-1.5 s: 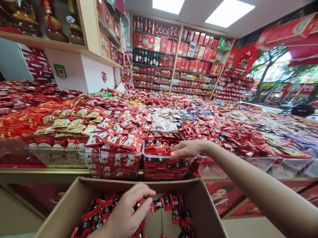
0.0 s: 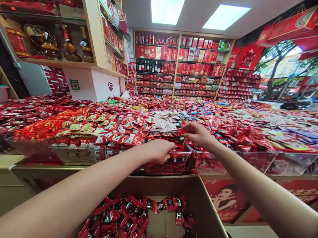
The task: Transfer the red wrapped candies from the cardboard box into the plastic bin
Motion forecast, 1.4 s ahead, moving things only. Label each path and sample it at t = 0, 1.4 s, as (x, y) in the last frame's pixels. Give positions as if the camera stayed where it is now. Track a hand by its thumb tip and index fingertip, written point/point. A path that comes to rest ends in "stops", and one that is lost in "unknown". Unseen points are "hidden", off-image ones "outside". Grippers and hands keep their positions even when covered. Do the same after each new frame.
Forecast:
red and black wrapped candy: (182, 129) (173, 145)
left hand: (170, 156)/(175, 152) (157, 148)/(156, 151)
right hand: (182, 135)/(182, 130) (175, 145)/(174, 142)

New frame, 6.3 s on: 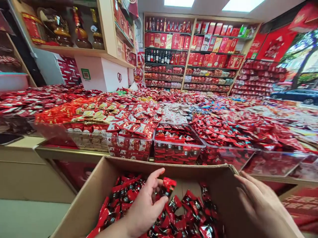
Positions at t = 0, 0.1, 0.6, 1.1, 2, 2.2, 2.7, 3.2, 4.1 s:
red and black wrapped candy: (167, 188) (174, 200) (168, 199) (205, 140) (185, 139) (184, 140) (185, 142) (185, 139) (183, 140)
left hand: (166, 197)/(164, 171) (166, 209)/(171, 182) (165, 209)/(167, 190) (168, 146)/(176, 139) (178, 140)/(179, 140) (177, 141)/(178, 138) (178, 140)/(177, 141) (179, 138)/(178, 139) (180, 141)/(180, 140)
right hand: (239, 190)/(234, 176) (225, 192)/(219, 179) (179, 214)/(168, 205) (205, 146)/(204, 140) (193, 141)/(190, 140) (193, 142)/(190, 140) (193, 141)/(189, 141) (196, 140)/(190, 140) (192, 141)/(188, 140)

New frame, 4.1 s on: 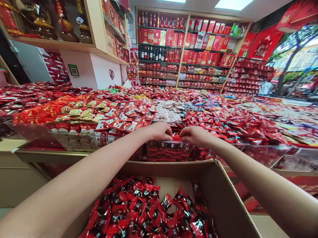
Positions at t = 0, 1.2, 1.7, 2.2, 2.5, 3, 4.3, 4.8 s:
red and black wrapped candy: hidden hidden hidden hidden (151, 198) (147, 193) (143, 191) (157, 184)
left hand: (171, 139)/(172, 138) outside unknown
right hand: (183, 139)/(180, 138) (162, 202)/(160, 203) (179, 223)/(168, 213) (165, 217)/(162, 212) (152, 194)/(153, 192) (150, 195)/(155, 193) (149, 200)/(155, 198) (162, 180)/(159, 181)

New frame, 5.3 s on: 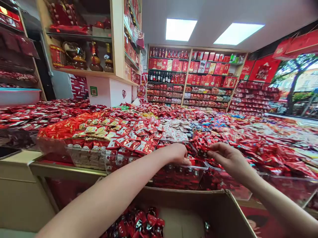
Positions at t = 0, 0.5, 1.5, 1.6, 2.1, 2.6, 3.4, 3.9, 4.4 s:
red and black wrapped candy: (202, 153) (198, 160) (193, 160) (193, 159) (192, 160) (194, 158) (192, 161) (194, 159) (189, 156)
left hand: (192, 163)/(186, 162) (187, 162)/(185, 161) (186, 161)/(185, 161) (187, 161)/(186, 160) (189, 161)/(189, 160) (186, 160)/(190, 160) (186, 161)/(187, 161) (187, 160)/(190, 157) (186, 161)/(188, 158)
right hand: (208, 151)/(208, 150) (205, 161)/(201, 162) (206, 163)/(202, 165) (207, 163)/(203, 165) (202, 164)/(195, 162) (206, 161)/(202, 164) (202, 163)/(196, 161) (201, 158)/(195, 158) (195, 160)/(188, 161)

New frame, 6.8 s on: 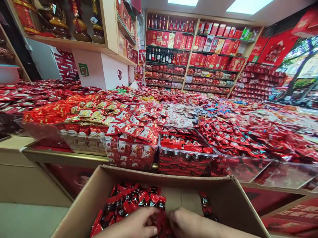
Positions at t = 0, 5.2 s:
left hand: (154, 234)/(162, 218) (145, 226)/(152, 211)

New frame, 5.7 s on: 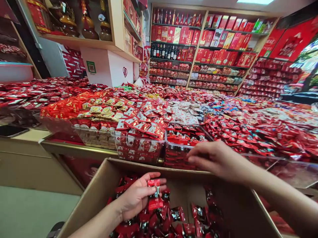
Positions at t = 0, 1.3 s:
red and black wrapped candy: (155, 194) (154, 184)
left hand: (156, 191)/(159, 177) (153, 185)/(154, 174)

